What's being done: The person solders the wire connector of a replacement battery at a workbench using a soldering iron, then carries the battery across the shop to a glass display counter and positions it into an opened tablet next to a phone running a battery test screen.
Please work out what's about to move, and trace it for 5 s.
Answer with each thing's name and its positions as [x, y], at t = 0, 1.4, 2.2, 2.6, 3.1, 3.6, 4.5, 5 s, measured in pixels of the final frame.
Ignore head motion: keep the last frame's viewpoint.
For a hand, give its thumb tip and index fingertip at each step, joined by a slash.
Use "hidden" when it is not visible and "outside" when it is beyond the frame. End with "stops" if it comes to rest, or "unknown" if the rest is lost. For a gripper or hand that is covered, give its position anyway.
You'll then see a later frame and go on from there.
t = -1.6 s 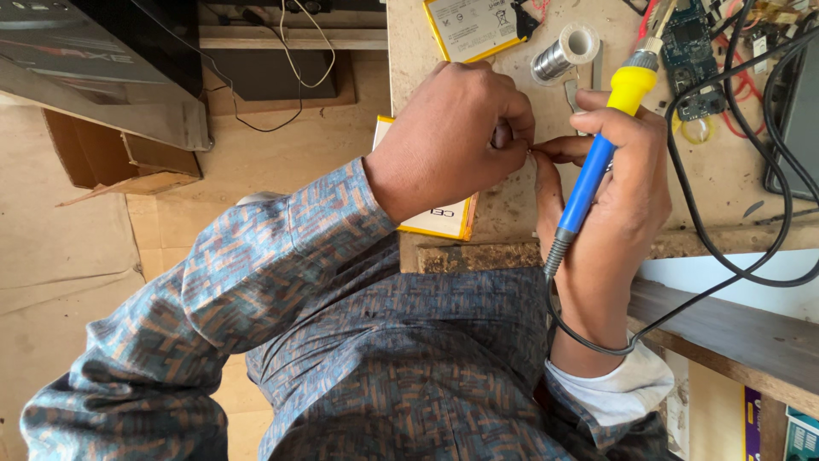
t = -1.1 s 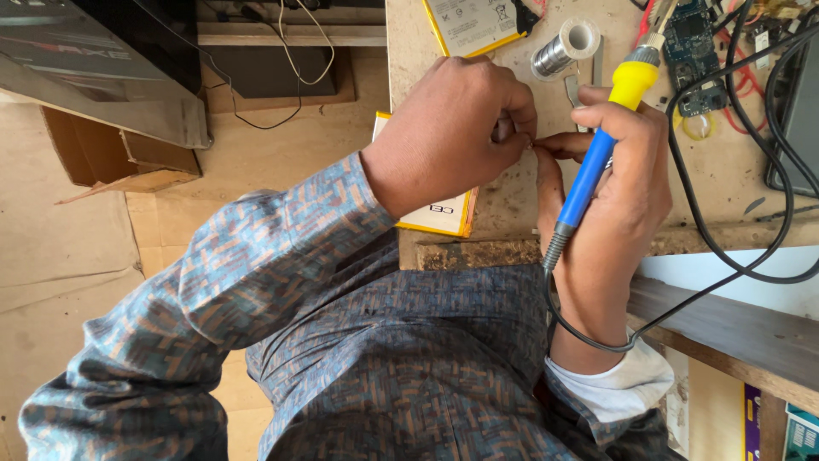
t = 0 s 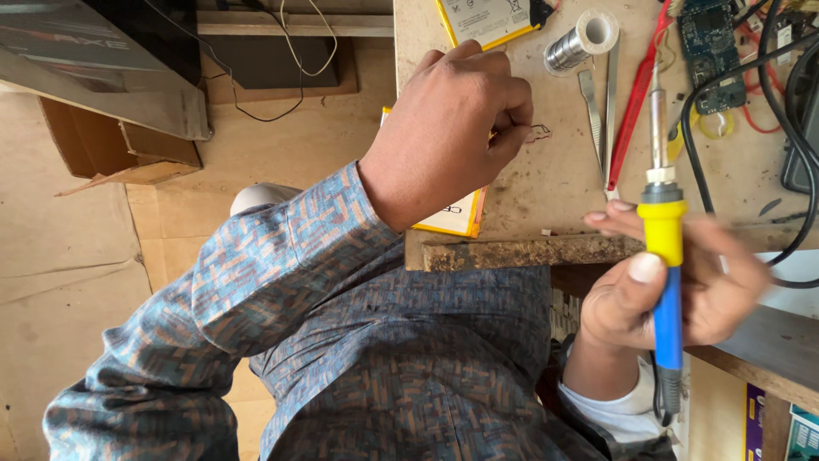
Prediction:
blue and yellow soldering iron: [664, 250] [600, 247] [596, 247] [586, 244] [582, 244] [582, 244] [587, 241] [594, 241]
yellow-edged Celkon battery with wires: [450, 206] [459, 216] stops
right hand: [658, 255]/[705, 216] [595, 234]/[609, 217] [587, 236]/[602, 225] [579, 235]/[595, 227] [577, 234]/[592, 224] [575, 234]/[587, 226] [578, 233]/[594, 225] [588, 237]/[604, 223]

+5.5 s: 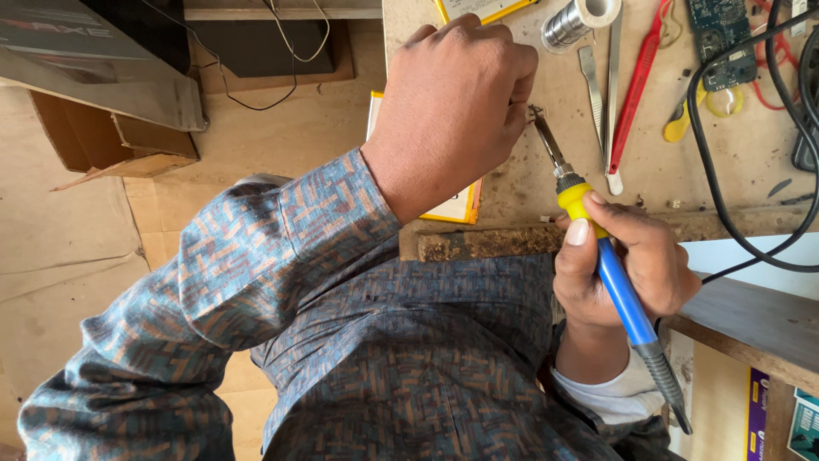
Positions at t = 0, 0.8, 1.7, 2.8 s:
blue and yellow soldering iron: [590, 220] [591, 216] [590, 218] [616, 234]
right hand: [584, 214]/[598, 201] [586, 206]/[597, 198] [581, 209]/[597, 201] [620, 237]/[638, 211]

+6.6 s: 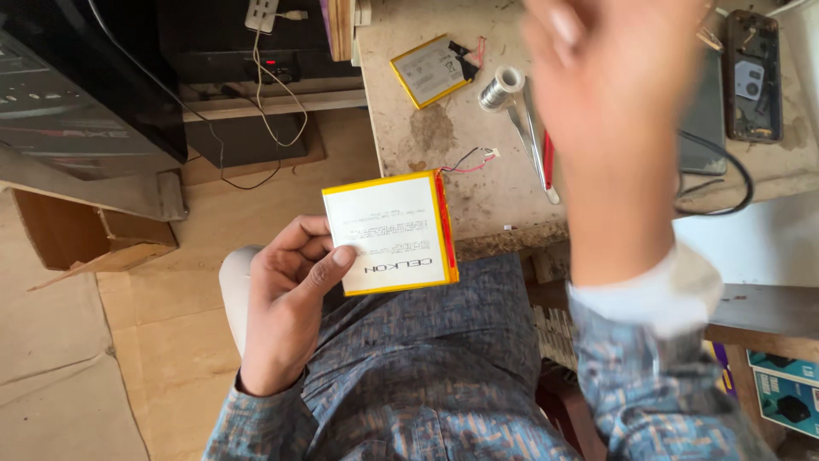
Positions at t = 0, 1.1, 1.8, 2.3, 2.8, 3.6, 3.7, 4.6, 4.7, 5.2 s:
yellow-edged Celkon battery with wires: [390, 233] [450, 310] [417, 399] [411, 402] [402, 405] [451, 419] [456, 406] hidden hidden hidden
left hand: [349, 250]/[352, 230] [416, 334]/[410, 314] [399, 326]/[404, 309] [383, 330]/[389, 328] [379, 340]/[381, 338] [420, 414]/[418, 406] [415, 408]/[411, 402] unknown
right hand: outside [495, 281]/[492, 283] [443, 369]/[453, 363] [438, 379]/[450, 370] [425, 381]/[437, 371] [489, 399]/[472, 374] [494, 397]/[472, 358] unknown

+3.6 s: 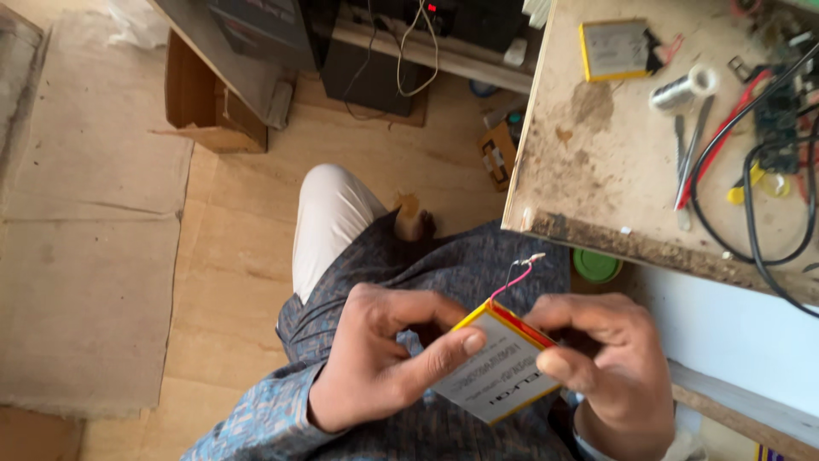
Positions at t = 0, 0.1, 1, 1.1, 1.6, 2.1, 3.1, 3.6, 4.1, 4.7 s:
yellow-edged Celkon battery with wires: [495, 364] [509, 351] hidden hidden hidden hidden hidden hidden hidden hidden
right hand: [543, 362]/[526, 339] [552, 360]/[534, 323] unknown

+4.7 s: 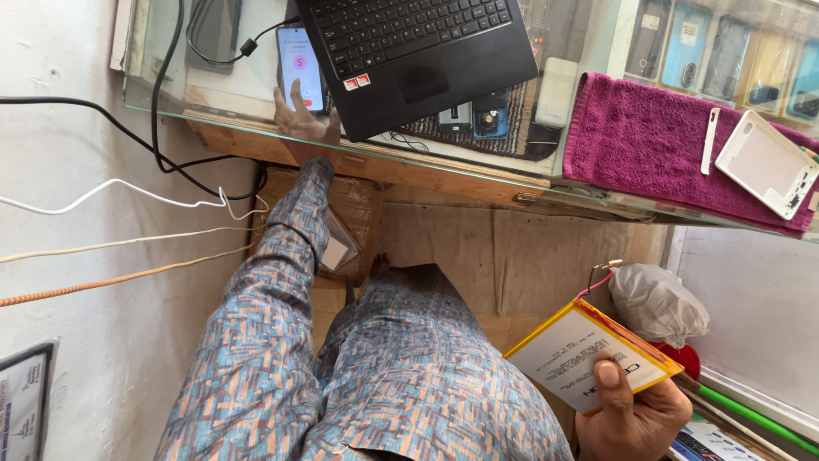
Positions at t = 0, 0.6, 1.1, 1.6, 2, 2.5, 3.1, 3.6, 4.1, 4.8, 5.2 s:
yellow-edged Celkon battery with wires: [590, 357] [590, 359] [564, 356] [592, 391] [659, 450] outside outside outside outside outside outside
smartphone with lit screen: [299, 67] [301, 67] [292, 74] [326, 219] [460, 232] [597, 108] [580, 115] stops
left hand: [356, 55]/[288, 22] [344, 80]/[257, 15] [337, 65]/[267, 44] [375, 248]/[317, 226] [518, 303]/[484, 247] [706, 194]/[669, 113] [706, 267]/[709, 250] outside outside outside outside
right hand: [608, 363]/[606, 351] [606, 365]/[606, 354] [587, 363]/[583, 353] [613, 398]/[602, 387] outside/[669, 445] outside outside outside outside outside outside

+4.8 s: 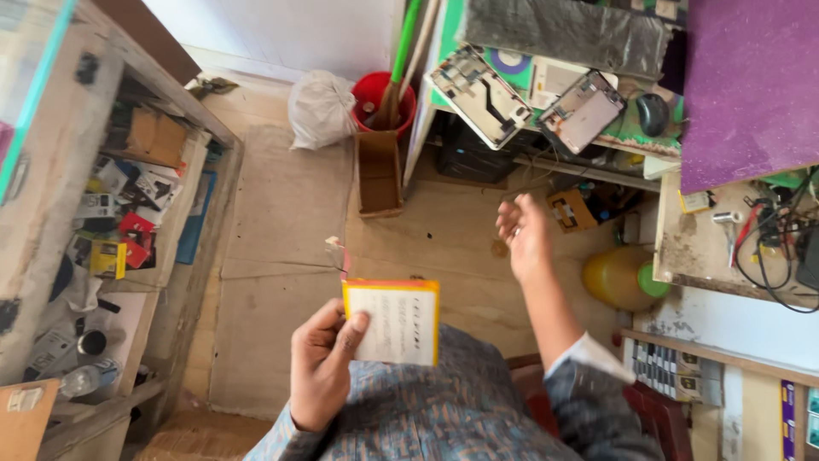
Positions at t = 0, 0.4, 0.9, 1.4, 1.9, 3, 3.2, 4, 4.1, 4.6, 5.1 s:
yellow-edged Celkon battery with wires: [392, 323] [451, 272] [435, 259] [220, 294] outside outside outside outside outside outside outside
opened black tablet: [582, 113] [583, 114] [593, 120] [321, 156] [132, 297] outside outside outside outside outside outside
left hand: [360, 317]/[374, 313] [424, 271]/[434, 266] [403, 256]/[416, 247] [177, 308]/[198, 294] outside outside outside outside outside outside outside
right hand: [525, 173]/[511, 176] [601, 100]/[575, 106] [586, 111]/[586, 111] [335, 217]/[325, 208] [98, 330]/[105, 326] outside outside outside outside outside outside

